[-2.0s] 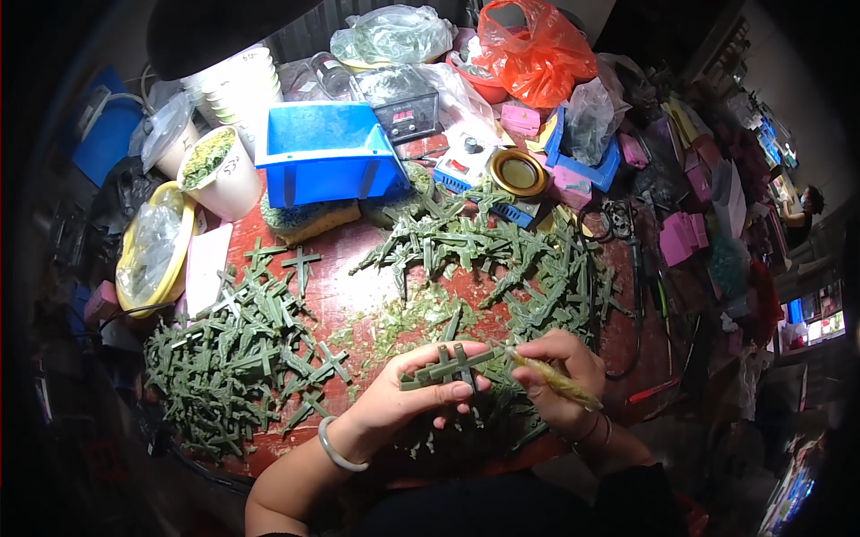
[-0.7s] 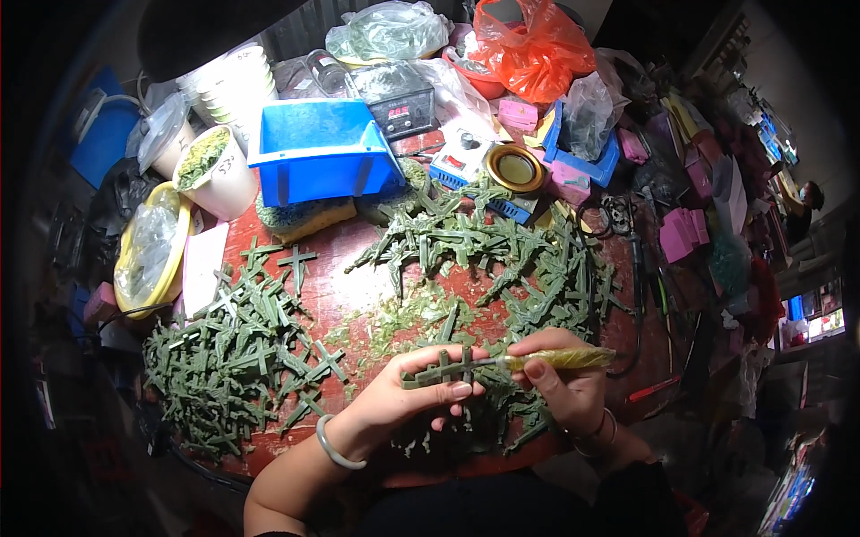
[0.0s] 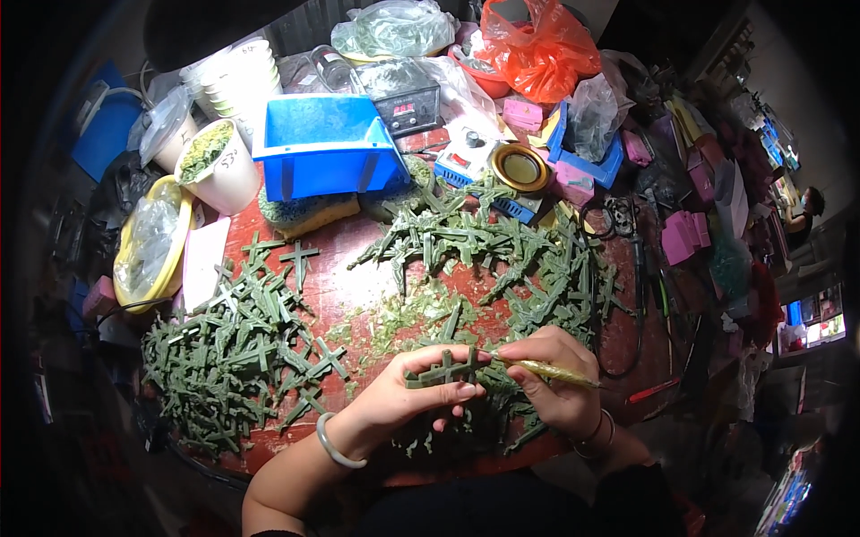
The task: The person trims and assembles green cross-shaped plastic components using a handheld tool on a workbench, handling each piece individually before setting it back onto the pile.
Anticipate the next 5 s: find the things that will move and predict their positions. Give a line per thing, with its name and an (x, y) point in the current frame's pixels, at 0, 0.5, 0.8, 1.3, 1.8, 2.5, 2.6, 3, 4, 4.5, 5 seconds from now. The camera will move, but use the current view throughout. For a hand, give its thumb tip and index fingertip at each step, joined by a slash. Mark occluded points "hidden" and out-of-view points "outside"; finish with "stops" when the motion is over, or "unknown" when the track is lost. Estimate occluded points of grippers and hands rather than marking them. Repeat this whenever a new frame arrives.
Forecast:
yellow-handled craft knife: (548, 372) (558, 356) (549, 362) (549, 361) (538, 389) (649, 287) (643, 284) (661, 303) (589, 343) stops
bunch of green plastic crosses: (447, 375) (447, 373) (448, 376) (446, 376) (443, 371) (438, 365) (438, 364) (437, 360) (436, 367) stops
black soldering iron: (638, 258) (638, 258) (638, 258) (638, 258) (638, 258) (640, 253) (637, 251) (649, 241) (526, 350) stops
left hand: (470, 390)/(484, 358) (467, 387)/(481, 356) (468, 390)/(483, 359) (468, 388)/(481, 359) (461, 381)/(478, 350) (442, 367)/(474, 334) (444, 369)/(473, 334) (447, 368)/(470, 327) (446, 372)/(471, 336) stops
right hand: (510, 368)/(507, 350) (527, 355)/(519, 342) (516, 364)/(512, 350) (519, 360)/(510, 346) (506, 386)/(495, 367) (636, 269)/(648, 265) (636, 268)/(648, 264) (646, 269)/(652, 260) (539, 365)/(560, 329) unknown

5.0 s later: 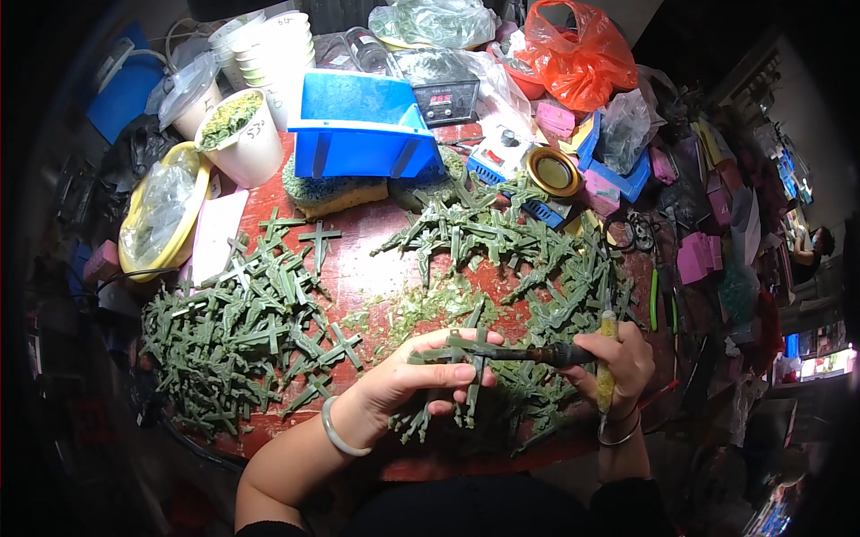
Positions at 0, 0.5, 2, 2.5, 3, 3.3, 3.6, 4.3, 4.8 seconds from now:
yellow-handled craft knife: (607, 354) (667, 325) (559, 374) (550, 377) (554, 374) (537, 367) (500, 369) (506, 372) (543, 361)
bunch of green plastic crosses: (457, 364) (453, 357) (457, 362) (457, 363) (456, 363) (421, 364) (406, 352) hidden hidden
black soldering iron: (551, 354) (661, 269) stops
left hand: (469, 373)/(497, 339) (467, 372)/(487, 336) (471, 377)/(492, 322) (473, 378)/(494, 328) (469, 374)/(489, 322) (439, 329)/(444, 331) (432, 329)/(418, 329) (341, 263)/(316, 225) (469, 343)/(463, 286)
right hand: (556, 369)/(581, 337) (655, 290)/(668, 283) (519, 372)/(521, 345) (515, 376)/(512, 353) (528, 364)/(520, 348) (508, 349)/(507, 335) (496, 359)/(482, 344) (500, 357)/(494, 343) (523, 346)/(527, 330)

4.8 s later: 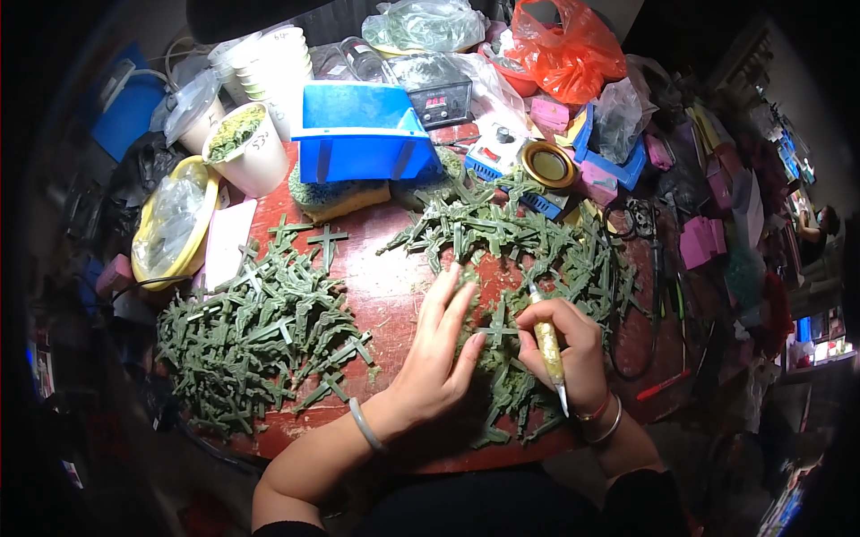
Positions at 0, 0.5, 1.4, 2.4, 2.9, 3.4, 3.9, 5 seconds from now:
yellow-handled craft knife: (548, 349) (562, 345) (561, 362) (554, 373) (550, 383) (533, 401) (540, 388) (559, 371)
green plastic cross: (499, 326) (493, 348) (489, 341) (491, 374) (477, 351) (477, 348) (477, 349) (479, 357)
left hand: (476, 334)/(467, 279) (493, 365)/(500, 329) (478, 345)/(494, 323) (483, 385)/(505, 349) (475, 361)/(496, 330) (476, 357)/(496, 330) stops
right hand: (529, 335)/(532, 319) (527, 338)/(529, 329) (520, 354)/(520, 331) (513, 359)/(508, 345) (513, 381)/(515, 354) (505, 406)/(496, 383) (502, 399)/(492, 374) (525, 353)/(530, 330)

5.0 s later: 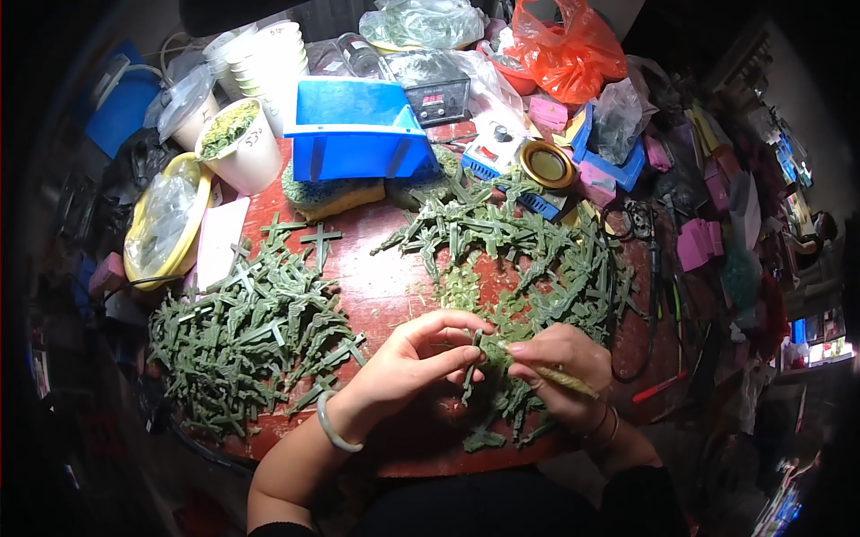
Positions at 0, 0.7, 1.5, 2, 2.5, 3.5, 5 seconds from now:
yellow-handled craft knife: (554, 375) (558, 373) (545, 383) (555, 378) (554, 381) (553, 382) (549, 397)
left hand: (471, 354)/(483, 330) (464, 355)/(480, 332) (463, 357)/(480, 348) (468, 360)/(489, 337) (466, 358)/(490, 337) (469, 360)/(490, 339) (464, 359)/(478, 345)
right hand: (518, 356)/(524, 333) (515, 362)/(519, 343) (507, 369)/(506, 350) (516, 363)/(520, 344) (510, 372)/(515, 352) (514, 369)/(517, 352) (515, 363)/(514, 353)

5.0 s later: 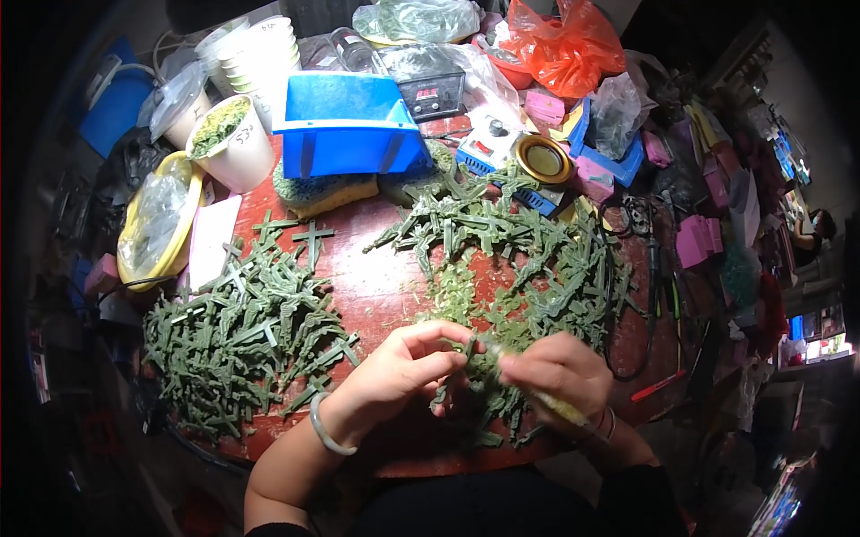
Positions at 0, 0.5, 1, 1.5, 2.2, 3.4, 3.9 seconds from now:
yellow-handled craft knife: (548, 399) (565, 370) (569, 359) (559, 370) (557, 358) (570, 373) (569, 372)
green plastic cross: (456, 367) (474, 357) (471, 359) (474, 362) (473, 360) (455, 346) (449, 357)
left hand: (462, 359)/(476, 345) (467, 366)/(488, 321) (466, 371)/(491, 328) (470, 372)/(497, 334) (470, 370)/(494, 330) (459, 346)/(476, 326) (447, 340)/(480, 320)
right hand: (514, 363)/(513, 354) (527, 359)/(529, 334) (532, 349)/(535, 325) (522, 368)/(524, 348) (527, 358)/(525, 336) (524, 364)/(531, 341) (526, 354)/(526, 335)

